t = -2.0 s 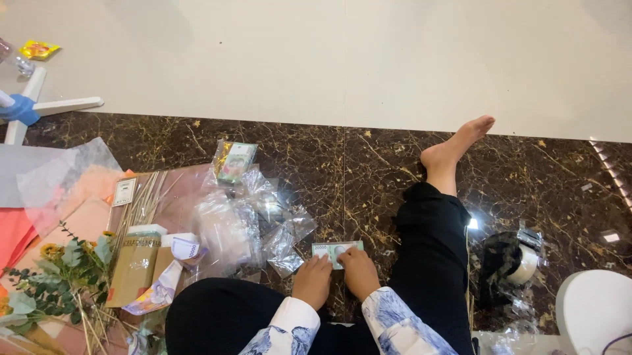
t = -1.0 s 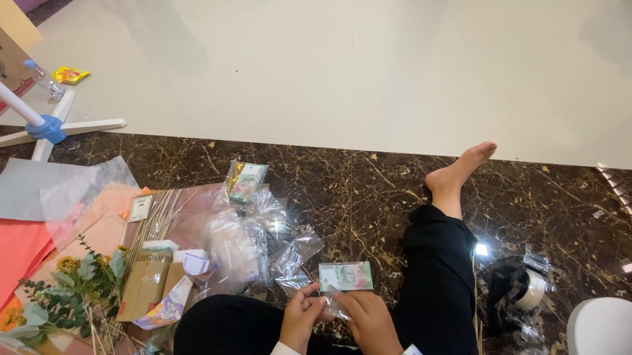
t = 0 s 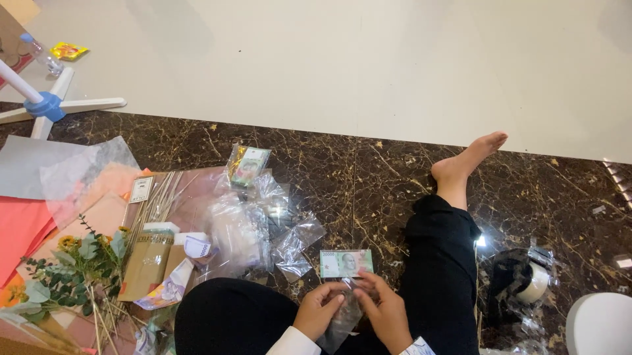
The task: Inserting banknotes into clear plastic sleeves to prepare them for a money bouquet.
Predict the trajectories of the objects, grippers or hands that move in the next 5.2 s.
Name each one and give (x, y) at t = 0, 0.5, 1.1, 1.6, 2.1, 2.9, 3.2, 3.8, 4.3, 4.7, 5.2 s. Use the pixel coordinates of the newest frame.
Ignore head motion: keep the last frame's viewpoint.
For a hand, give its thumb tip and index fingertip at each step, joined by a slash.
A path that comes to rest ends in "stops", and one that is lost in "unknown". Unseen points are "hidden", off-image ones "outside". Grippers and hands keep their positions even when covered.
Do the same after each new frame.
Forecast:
green 20000 rupiah banknote: hidden hidden hidden hidden hidden hidden hidden hidden hidden (170, 276) (307, 250)
clear plastic sleeve: (339, 318) (360, 286) (301, 326) (308, 325) (324, 298) (345, 268) (347, 272) (333, 302) (319, 320) (313, 311) (329, 281)
left hand: (340, 301)/(346, 288) (326, 296)/(327, 290) (198, 321)/(194, 311) (176, 325)/(164, 308) (138, 333)/(122, 324) (177, 329)/(155, 309) (167, 327)/(145, 306) unknown
right hand: (358, 296)/(361, 276) (400, 275)/(393, 273) (345, 324)/(341, 318) (442, 152)/(497, 148) (369, 298)/(361, 292) (379, 274)/(368, 263) (376, 277)/(366, 267) (378, 301)/(375, 283) (357, 321)/(345, 311) (353, 317)/(344, 311) (343, 296)/(341, 296)

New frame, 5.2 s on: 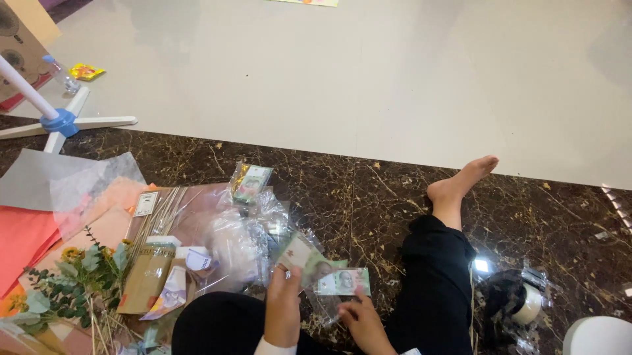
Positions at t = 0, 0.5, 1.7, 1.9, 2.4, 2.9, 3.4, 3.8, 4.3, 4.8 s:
green 20000 rupiah banknote: (306, 260) (349, 322) (327, 313) (336, 302) (370, 270) (352, 286) (330, 306) (334, 308) (349, 302) outside
clear plastic sleeve: (328, 294) (344, 316) hidden hidden (327, 306) (329, 306) (307, 292) (320, 296) (348, 283) (350, 299)
left hand: (295, 271)/(302, 258) (344, 315)/(343, 312) (305, 290)/(317, 282) (292, 278)/(307, 273) (328, 303)/(310, 271) (334, 313)/(319, 304) (336, 317)/(338, 316) (340, 320)/(339, 309) (335, 309)/(331, 299) (339, 307)/(322, 267)
right hand: (342, 308)/(339, 309) (360, 315)/(358, 309) (352, 326)/(352, 319) (366, 313)/(361, 303) (392, 299)/(388, 288) (366, 317)/(364, 298) (350, 323)/(346, 299) (350, 322)/(346, 302) (368, 326)/(361, 293) outside/(377, 323)

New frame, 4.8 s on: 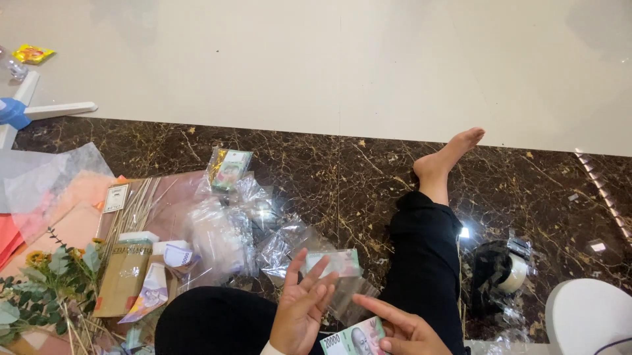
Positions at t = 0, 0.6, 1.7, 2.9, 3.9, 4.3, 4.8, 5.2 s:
green 20000 rupiah banknote: (355, 342) (337, 342) (389, 290) (370, 300) (361, 315) (353, 311) (344, 308) (337, 301)
clear plastic sleeve: (334, 281) (331, 272) (335, 285) (320, 286) (307, 287) (313, 291) stops
left hand: (323, 289)/(304, 251) (324, 290)/(332, 287) (323, 299)/(303, 257) (320, 294)/(298, 257) (324, 311)/(306, 268) (331, 313)/(316, 272) (337, 312)/(322, 273) (334, 309)/(317, 274)
right hand: (381, 344)/(361, 302) (374, 341)/(356, 305) (417, 320)/(419, 302) (389, 326)/(389, 315) (405, 337)/(400, 327) (395, 335)/(394, 319) (384, 328)/(381, 312) (377, 321)/(375, 304)

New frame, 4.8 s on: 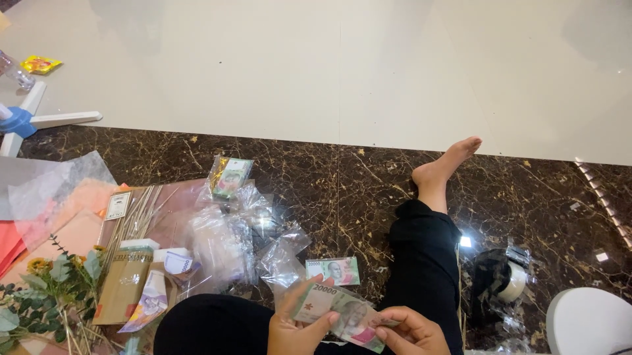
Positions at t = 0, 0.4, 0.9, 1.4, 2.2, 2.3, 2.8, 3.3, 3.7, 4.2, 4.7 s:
green 20000 rupiah banknote: (342, 315) (334, 307) (328, 303) (319, 299) (315, 291) (315, 290) (319, 295) (321, 298) (324, 298) (333, 299) (349, 306)
clear plastic sleeve: (312, 299) (311, 297) (308, 297) (304, 295) (301, 288) (301, 288) (306, 290) (308, 293) (311, 294) (324, 298) (342, 305)
left hand: (334, 319)/(319, 279) (331, 316)/(314, 280) (330, 313)/(313, 279) (330, 312)/(316, 278) (318, 303)/(310, 287) (317, 302)/(310, 288) (321, 306)/(315, 289) (332, 316)/(322, 298) (333, 317)/(327, 304) (322, 309)/(325, 302) (312, 305)/(321, 290)
right hand: (382, 335)/(379, 318) (375, 328)/(374, 310) (368, 323)/(366, 306) (361, 319)/(359, 305) (357, 319)/(356, 308) (364, 315)/(362, 301) (373, 290)/(365, 288) (371, 304)/(366, 289) (373, 307)/(371, 298) (368, 314)/(362, 299) (371, 321)/(372, 315)

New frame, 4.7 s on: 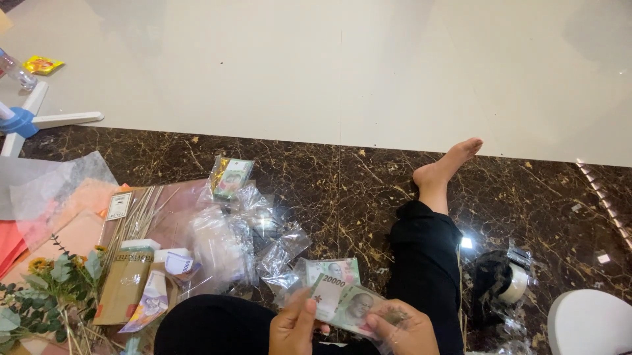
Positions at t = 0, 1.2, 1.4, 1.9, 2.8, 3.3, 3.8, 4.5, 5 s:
green 20000 rupiah banknote: (351, 307) (343, 305) (342, 304) (343, 306) (313, 300) (358, 282) (344, 312) (345, 308) (338, 308)
clear plastic sleeve: (344, 306) (349, 308) (347, 306) (348, 308) (320, 298) (366, 282) (344, 310) (345, 308) (338, 308)
left hand: (314, 306)/(322, 290) (326, 309)/(334, 304) (328, 310)/(336, 302) (328, 310)/(335, 302) (319, 305)/(320, 292) (336, 324)/(322, 293) (357, 320)/(338, 269) (362, 319)/(330, 267) (345, 307)/(326, 277)
right hand: (372, 322)/(373, 316) (383, 322)/(382, 312) (382, 322)/(386, 314) (380, 327)/(385, 315) (373, 310)/(358, 291) (381, 298)/(377, 293) (397, 289)/(378, 275) (376, 307)/(375, 307) (373, 309)/(372, 314)

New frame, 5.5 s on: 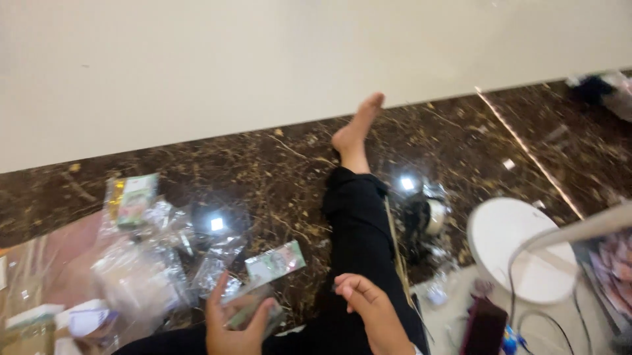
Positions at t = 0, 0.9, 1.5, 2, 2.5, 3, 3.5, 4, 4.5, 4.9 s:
green 20000 rupiah banknote: (253, 309) (249, 308) (244, 307) (239, 314) (236, 316) (242, 312) (251, 310) (272, 276) (260, 276) (269, 277)
clear plastic sleeve: (253, 309) (249, 308) (244, 307) (239, 314) (236, 316) (242, 312) (251, 310) (272, 276) (260, 276) (269, 277)
left hand: (271, 306)/(223, 278) (261, 305)/(217, 280) (258, 305)/(217, 281) (251, 312)/(209, 287) (252, 315)/(208, 290) (262, 310)/(215, 281) (281, 318)/(222, 280) (255, 309)/(244, 291) (237, 313)/(240, 280) (248, 312)/(252, 281)
right hand: (348, 288)/(339, 288) (464, 235)/(458, 236) (453, 215)/(450, 219) (431, 197)/(439, 200) (427, 202)/(439, 205) (426, 196)/(449, 200) (327, 253)/(320, 238) (280, 302)/(285, 296) (262, 342)/(262, 317) (266, 317)/(275, 303)

